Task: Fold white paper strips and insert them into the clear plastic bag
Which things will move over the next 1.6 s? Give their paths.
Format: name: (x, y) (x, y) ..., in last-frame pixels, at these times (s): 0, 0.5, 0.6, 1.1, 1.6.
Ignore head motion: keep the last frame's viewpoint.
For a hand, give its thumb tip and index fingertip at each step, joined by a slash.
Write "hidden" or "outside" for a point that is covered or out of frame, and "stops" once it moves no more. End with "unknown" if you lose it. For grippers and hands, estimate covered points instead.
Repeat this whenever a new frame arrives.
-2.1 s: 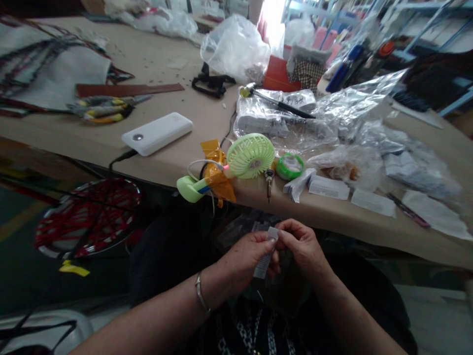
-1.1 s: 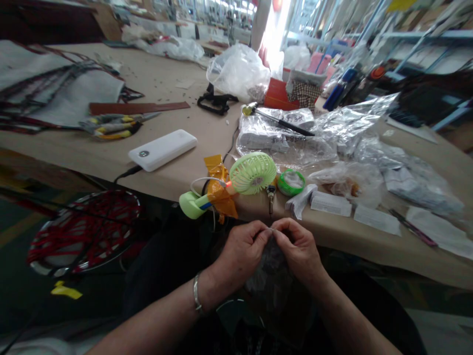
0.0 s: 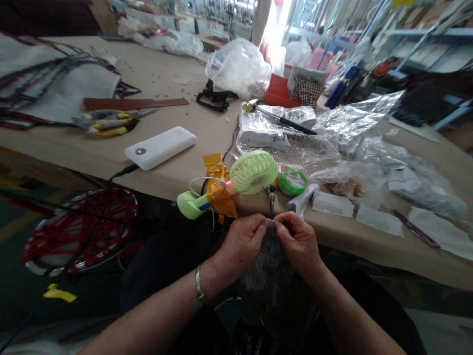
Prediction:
white paper strip: (271, 225) (270, 225) (270, 227) (296, 256) (281, 267)
left hand: (266, 224)/(266, 238) (266, 223)/(266, 237) (267, 227)/(267, 241) (247, 250)/(247, 256) (251, 254)/(251, 259)
right hand: (277, 225)/(276, 228) (277, 224)/(276, 227) (277, 229)/(276, 232) (301, 258)/(301, 260) (291, 258)/(290, 261)

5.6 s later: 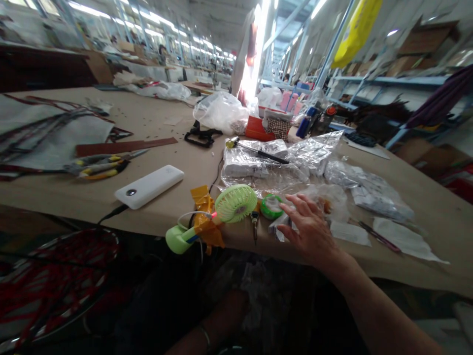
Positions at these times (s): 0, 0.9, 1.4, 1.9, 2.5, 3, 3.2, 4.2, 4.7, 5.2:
white paper strip: hidden hidden (287, 237) (283, 279) (282, 288) (285, 283) (284, 286) (284, 289) (280, 282) (278, 280)
right hand: (280, 224)/(280, 205) (283, 251)/(283, 234) (294, 248)/(287, 246) (296, 305)/(288, 297) (308, 248)/(302, 242) (294, 303)/(286, 305) (293, 304)/(286, 307) (350, 256)/(343, 252) (286, 305)/(278, 306) (285, 307)/(277, 306)

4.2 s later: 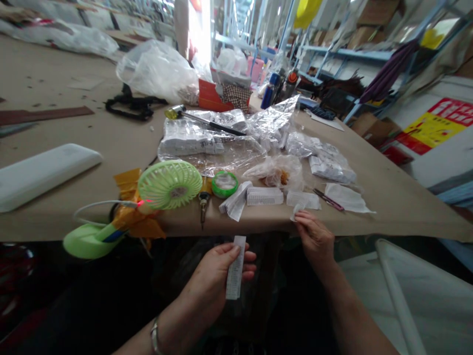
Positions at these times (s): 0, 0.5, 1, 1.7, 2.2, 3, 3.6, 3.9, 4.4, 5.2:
white paper strip: (236, 267) (229, 262) (228, 262) (229, 279) (230, 299) (220, 289) (215, 289) (208, 286) (206, 290) (208, 280)
left hand: (244, 248)/(246, 248) (238, 251)/(239, 248) (234, 244)/(239, 248) (243, 256)/(246, 266) (245, 279)/(249, 295) (235, 277)/(238, 282) (229, 272)/(232, 278) (223, 266)/(225, 276) (218, 263)/(224, 267) (214, 258)/(218, 262)
right hand: (300, 223)/(295, 220) (235, 284)/(225, 287) (233, 286)/(223, 288) (237, 250)/(241, 252) (248, 286)/(236, 272) (228, 279)/(224, 252) (226, 271)/(223, 246) (220, 260)/(221, 255) (218, 272)/(216, 242) (206, 316)/(218, 257)

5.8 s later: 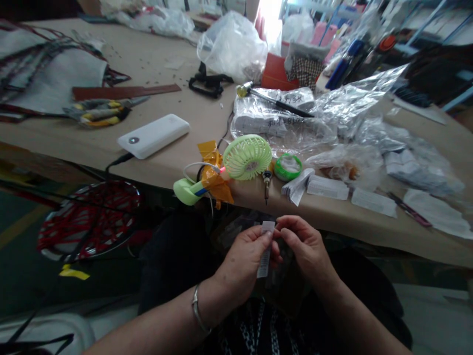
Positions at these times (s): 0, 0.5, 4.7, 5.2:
white paper strip: (265, 248) (265, 225) hidden hidden
right hand: (283, 232)/(280, 224) (271, 221)/(272, 226) unknown

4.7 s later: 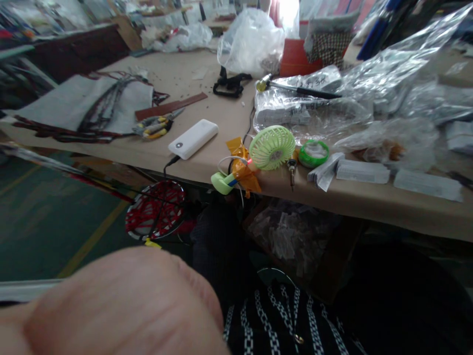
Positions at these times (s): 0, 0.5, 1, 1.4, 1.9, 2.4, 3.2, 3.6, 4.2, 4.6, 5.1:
white paper strip: hidden hidden hidden hidden (327, 178) (324, 208) (323, 218) (327, 221) (320, 224) stops
white paper strip: hidden hidden hidden hidden hidden hidden hidden hidden hidden (411, 195) (357, 211)

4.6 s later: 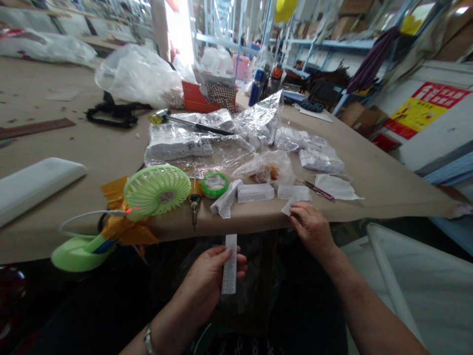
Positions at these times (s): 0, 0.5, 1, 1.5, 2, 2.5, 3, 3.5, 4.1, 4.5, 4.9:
white paper strip: (230, 263) (229, 265) (219, 266) (220, 267) (223, 281) (220, 294) (217, 294) (212, 289) (202, 280) (196, 245) (194, 240)
white paper strip: (288, 207) (253, 237) hidden hidden hidden hidden hidden hidden hidden hidden hidden
left hand: (236, 251)/(237, 251) (234, 252)/(238, 252) (225, 257)/(223, 256) (227, 254)/(228, 257) (230, 260)/(237, 267) (230, 274)/(236, 283) (229, 274)/(233, 287) (223, 273)/(228, 280) (212, 265)/(216, 274) (192, 248)/(199, 248) (188, 242)/(197, 243)
right hand: (291, 217)/(289, 211) (262, 250)/(255, 249) (227, 282)/(219, 286) (229, 286)/(217, 287) (229, 256)/(232, 257) (227, 281)/(215, 263) (223, 274)/(215, 261) (222, 272)/(215, 252) (211, 256)/(213, 261) (201, 243)/(203, 247) (198, 238)/(200, 242)

